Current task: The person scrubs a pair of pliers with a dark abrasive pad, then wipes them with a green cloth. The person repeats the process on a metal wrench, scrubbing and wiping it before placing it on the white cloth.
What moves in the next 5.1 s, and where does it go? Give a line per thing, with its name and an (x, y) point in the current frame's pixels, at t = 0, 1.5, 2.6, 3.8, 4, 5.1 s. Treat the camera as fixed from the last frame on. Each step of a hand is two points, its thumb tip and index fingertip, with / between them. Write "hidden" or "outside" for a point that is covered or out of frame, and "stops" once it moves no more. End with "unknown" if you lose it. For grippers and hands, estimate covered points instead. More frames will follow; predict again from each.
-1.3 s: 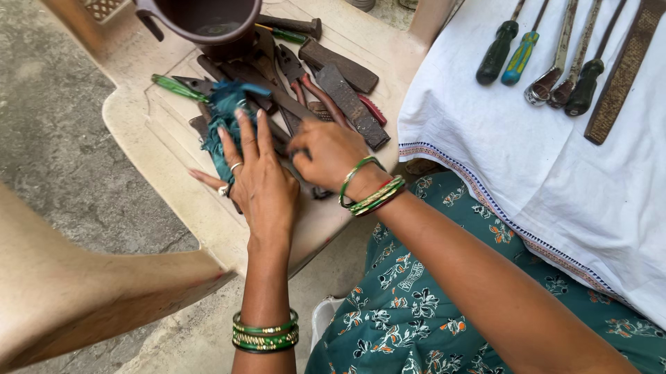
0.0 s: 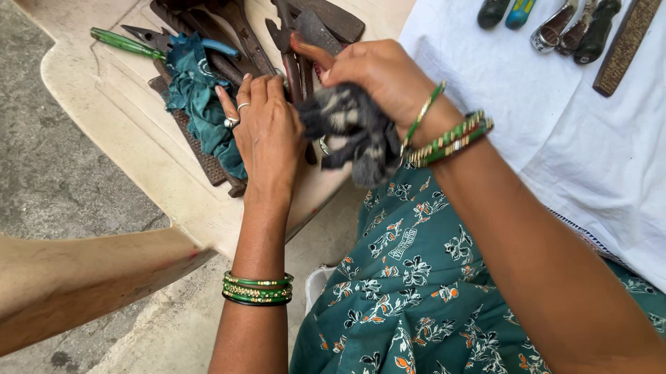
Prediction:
pliers with reddish-brown handles: (295, 75) (410, 149) outside outside outside outside
dark grey scrubbing rag: (349, 130) (433, 142) outside outside outside outside
left hand: (281, 98)/(276, 75) (402, 127)/(440, 113) outside outside outside outside
right hand: (327, 75)/(328, 81) (431, 146)/(422, 127) outside outside outside outside

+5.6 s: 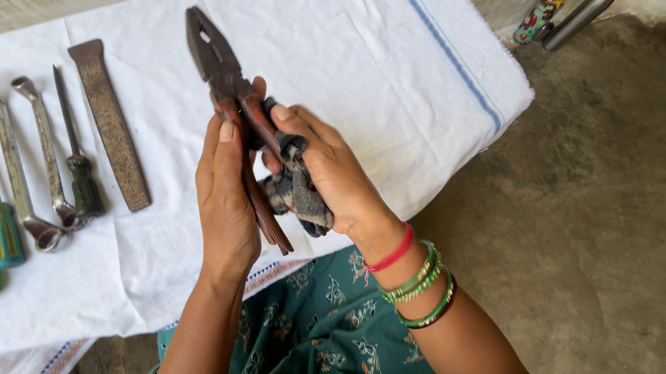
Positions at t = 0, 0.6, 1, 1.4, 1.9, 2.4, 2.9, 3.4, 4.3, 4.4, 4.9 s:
pliers with reddish-brown handles: (246, 127) (230, 139) (220, 148) (216, 173) (208, 204) (190, 220) (190, 227) (153, 238) (31, 281) (29, 281) (51, 280)
dark grey scrubbing rag: (297, 187) (265, 170) (226, 145) (273, 214) (248, 220) (217, 216) (246, 257) (261, 287) (179, 244) (162, 212) (144, 259)
left hand: (225, 125)/(258, 92) (203, 105)/(232, 88) (190, 113)/(211, 92) (179, 139)/(204, 124) (174, 170)/(189, 148) (163, 195)/(164, 167) (150, 216)/(162, 198) (103, 235)/(122, 213) outside outside outside
right hand: (286, 117)/(268, 135) (247, 127)/(255, 132) (217, 157)/(236, 123) (241, 152)/(229, 175) (229, 203)/(234, 179) (211, 231)/(216, 206) (213, 217)/(213, 226) (206, 255)/(247, 269) (160, 260)/(202, 246) (141, 227)/(189, 217) (124, 284)/(175, 260)

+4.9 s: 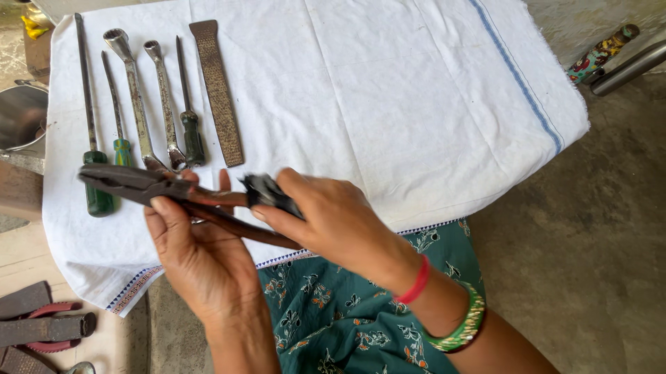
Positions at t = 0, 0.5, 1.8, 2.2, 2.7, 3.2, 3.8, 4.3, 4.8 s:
pliers with reddish-brown handles: (196, 199) (202, 190) (197, 196) (207, 214) (167, 219) (124, 211) (134, 198) (195, 169) (239, 131)
dark grey scrubbing rag: (271, 194) (211, 179) (271, 215) (231, 209) (264, 255) (227, 241) (233, 226) (251, 200) (262, 124)
left hand: (156, 205)/(160, 182) (176, 201)/(178, 180) (139, 199)/(159, 154) (152, 195)/(160, 147) (120, 181)/(143, 136) (71, 170)/(107, 132) (88, 156)/(127, 123) (168, 117)/(200, 101) (220, 83)/(250, 68)
right hand: (257, 209)/(289, 201) (212, 193)/(217, 173) (258, 236)/(288, 225) (216, 220)/(214, 192) (206, 201)/(231, 244) (158, 186)/(157, 216) (165, 174)/(186, 206) (210, 167)/(217, 166) (266, 144)/(250, 100)

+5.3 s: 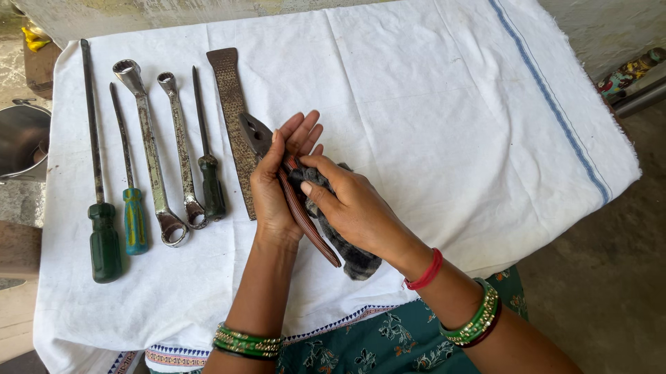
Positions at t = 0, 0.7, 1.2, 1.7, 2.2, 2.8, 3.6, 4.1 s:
pliers with reddish-brown handles: (289, 182) (262, 190) (246, 201) (199, 247) (258, 239) (360, 203) (363, 186) (363, 189)
dark grey scrubbing rag: (338, 229) (322, 235) (318, 247) (305, 286) (299, 220) (380, 165) (362, 170) (328, 177)
left hand: (274, 132)/(301, 114) (236, 143)/(269, 121) (214, 157)/(247, 129) (148, 208)/(181, 165) (214, 211)/(240, 186) (316, 181)/(337, 137) (289, 176)/(318, 140) (291, 183)/(312, 142)
right hand: (304, 183)/(300, 163) (278, 172)/(270, 188) (265, 182)/(275, 217) (269, 264)/(298, 269) (283, 235)/(284, 199) (367, 153)/(368, 148) (351, 166)/(349, 152) (310, 208)/(311, 171)

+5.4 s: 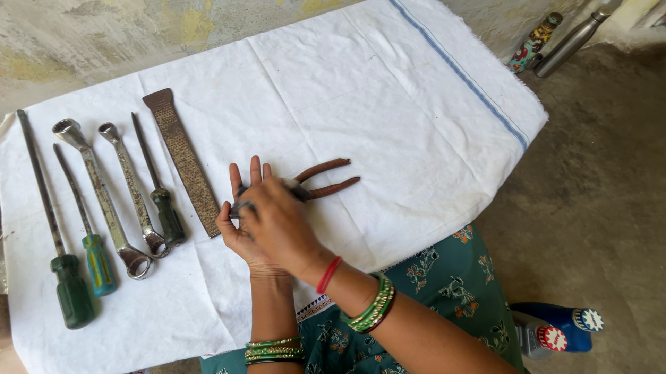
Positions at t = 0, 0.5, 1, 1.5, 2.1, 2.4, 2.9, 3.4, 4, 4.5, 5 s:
dark grey scrubbing rag: (255, 199) (260, 194) (249, 198) (251, 213) (257, 210) (249, 208) (253, 204) (253, 213) (252, 225) (255, 226) (246, 217)
left hand: (225, 204)/(234, 163) (226, 206)/(236, 164) (225, 206)/(237, 165) (224, 205)/(231, 162) (226, 204)/(236, 163) (228, 203)/(237, 163) (228, 207)/(236, 167) (228, 206)/(239, 165) (226, 210)/(237, 166) (234, 214)/(240, 167) (236, 202)/(248, 164)
right hand: (241, 206)/(245, 196) (247, 215)/(256, 185) (251, 192)/(250, 182) (243, 211)/(246, 203) (248, 208)/(249, 198) (245, 219)/(254, 205) (250, 219)/(253, 200) (242, 206)/(244, 200) (235, 227)/(238, 215) (242, 230)/(248, 220) (237, 226)/(244, 211)

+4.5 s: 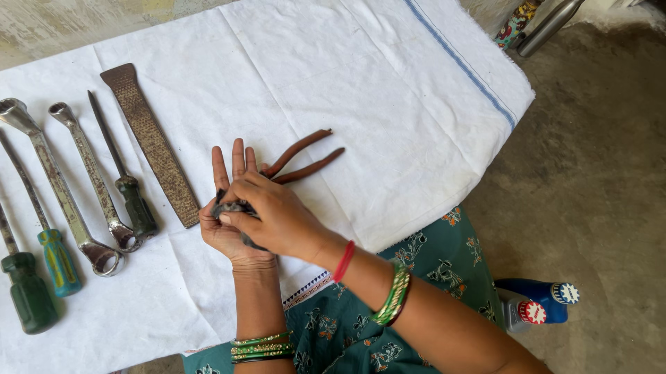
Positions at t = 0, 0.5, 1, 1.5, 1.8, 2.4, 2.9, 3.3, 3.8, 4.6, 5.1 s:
dark grey scrubbing rag: (235, 211) (225, 202) (230, 197) (251, 181) (236, 222) (244, 201) (229, 218) (235, 199) (245, 174) (227, 216) (249, 192)
left hand: (211, 198)/(216, 145) (213, 185)/(224, 142) (209, 187)/(230, 146) (209, 185)/(228, 147) (204, 188)/(229, 145) (200, 189)/(232, 148) (196, 192)/(228, 145) (196, 191)/(227, 149) (193, 191)/(226, 149) (188, 193)/(221, 147) (176, 195)/(215, 151)
right hand: (221, 216)/(228, 205) (215, 212)/(223, 195) (224, 199)/(230, 189) (245, 185)/(249, 174) (222, 229)/(223, 219) (233, 198)/(231, 189) (216, 234)/(221, 218) (223, 203)/(231, 191) (239, 179)/(247, 168) (210, 224)/(212, 205) (250, 193)/(236, 166)

